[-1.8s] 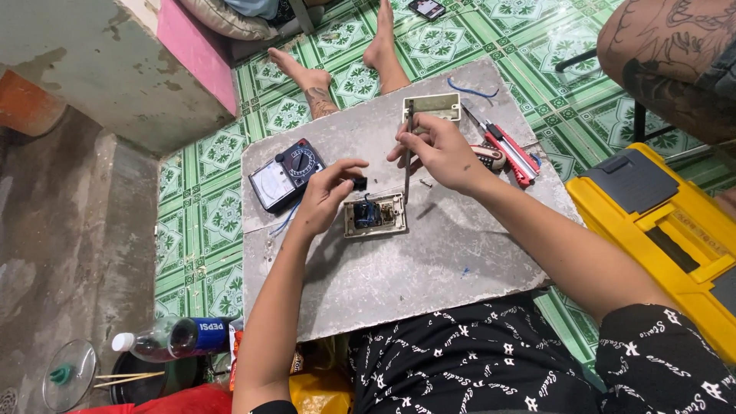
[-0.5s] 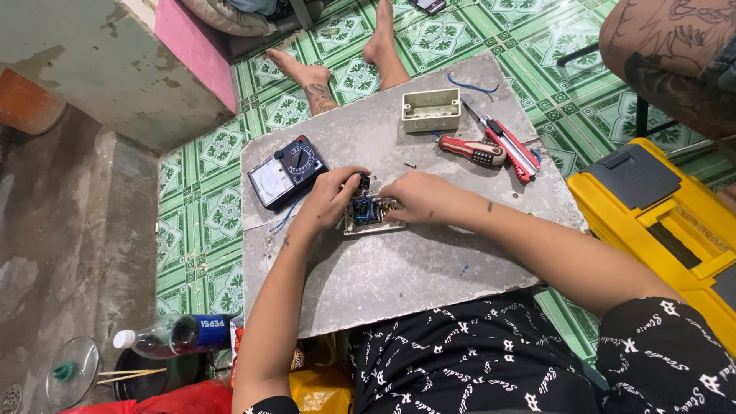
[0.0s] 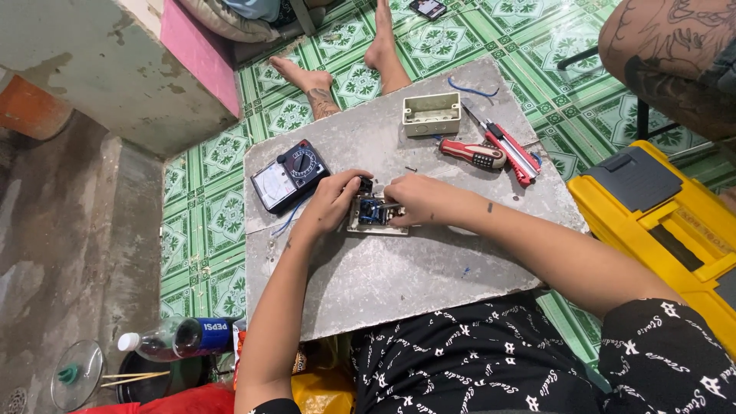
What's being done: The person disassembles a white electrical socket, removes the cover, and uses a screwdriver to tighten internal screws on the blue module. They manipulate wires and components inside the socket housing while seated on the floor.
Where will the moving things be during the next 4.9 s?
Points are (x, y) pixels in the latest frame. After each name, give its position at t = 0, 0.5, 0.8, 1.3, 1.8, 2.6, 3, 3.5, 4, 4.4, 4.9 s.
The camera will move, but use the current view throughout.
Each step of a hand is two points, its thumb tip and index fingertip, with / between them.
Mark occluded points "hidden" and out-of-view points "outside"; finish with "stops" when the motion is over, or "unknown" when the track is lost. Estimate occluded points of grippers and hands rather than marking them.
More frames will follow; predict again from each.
thin metal screwdriver: (389, 205) (390, 201) (392, 208) (392, 202) (390, 206) (400, 185) (396, 163) (391, 176) (396, 158) (390, 151) (381, 172)
left hand: (354, 179)/(371, 177) (353, 181)/(370, 179) (357, 184)/(372, 180) (363, 188)/(372, 181) (368, 190)/(373, 179) (374, 194)/(374, 176) (377, 190)/(376, 174) (380, 189)/(376, 172) (380, 186)/(380, 170) (372, 198)/(371, 191) (382, 231)/(376, 203)
right hand: (395, 223)/(398, 204) (404, 221)/(407, 208) (402, 224)/(401, 211) (404, 216)/(406, 203) (404, 222)/(405, 208) (415, 191)/(414, 185) (403, 178)/(407, 170) (390, 185)/(401, 184) (396, 166)/(398, 164) (395, 156)/(380, 159) (379, 175)/(376, 175)

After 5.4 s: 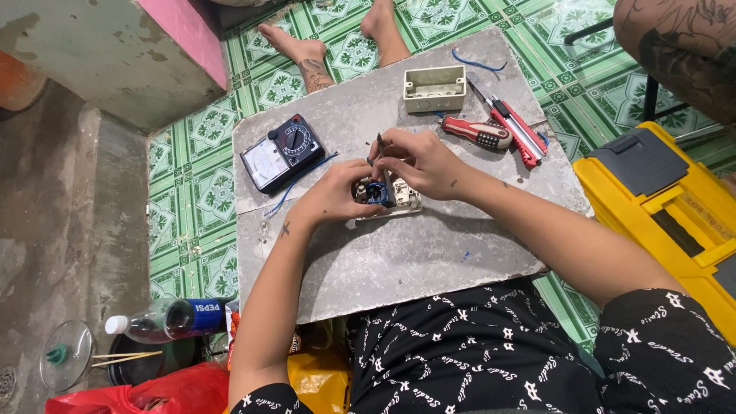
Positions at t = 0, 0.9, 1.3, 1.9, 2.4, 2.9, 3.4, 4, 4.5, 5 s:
thin metal screwdriver: (379, 152) (381, 174) (380, 174) (378, 165) (380, 173) stops
right hand: (378, 159)/(375, 158) (372, 188)/(377, 186) (379, 187)/(372, 188) (376, 180)/(367, 173) (381, 191)/(374, 186) (378, 188)/(372, 176) (377, 190)/(376, 189) (381, 186)/(366, 185) (379, 187)/(374, 187) (377, 184)/(373, 179)

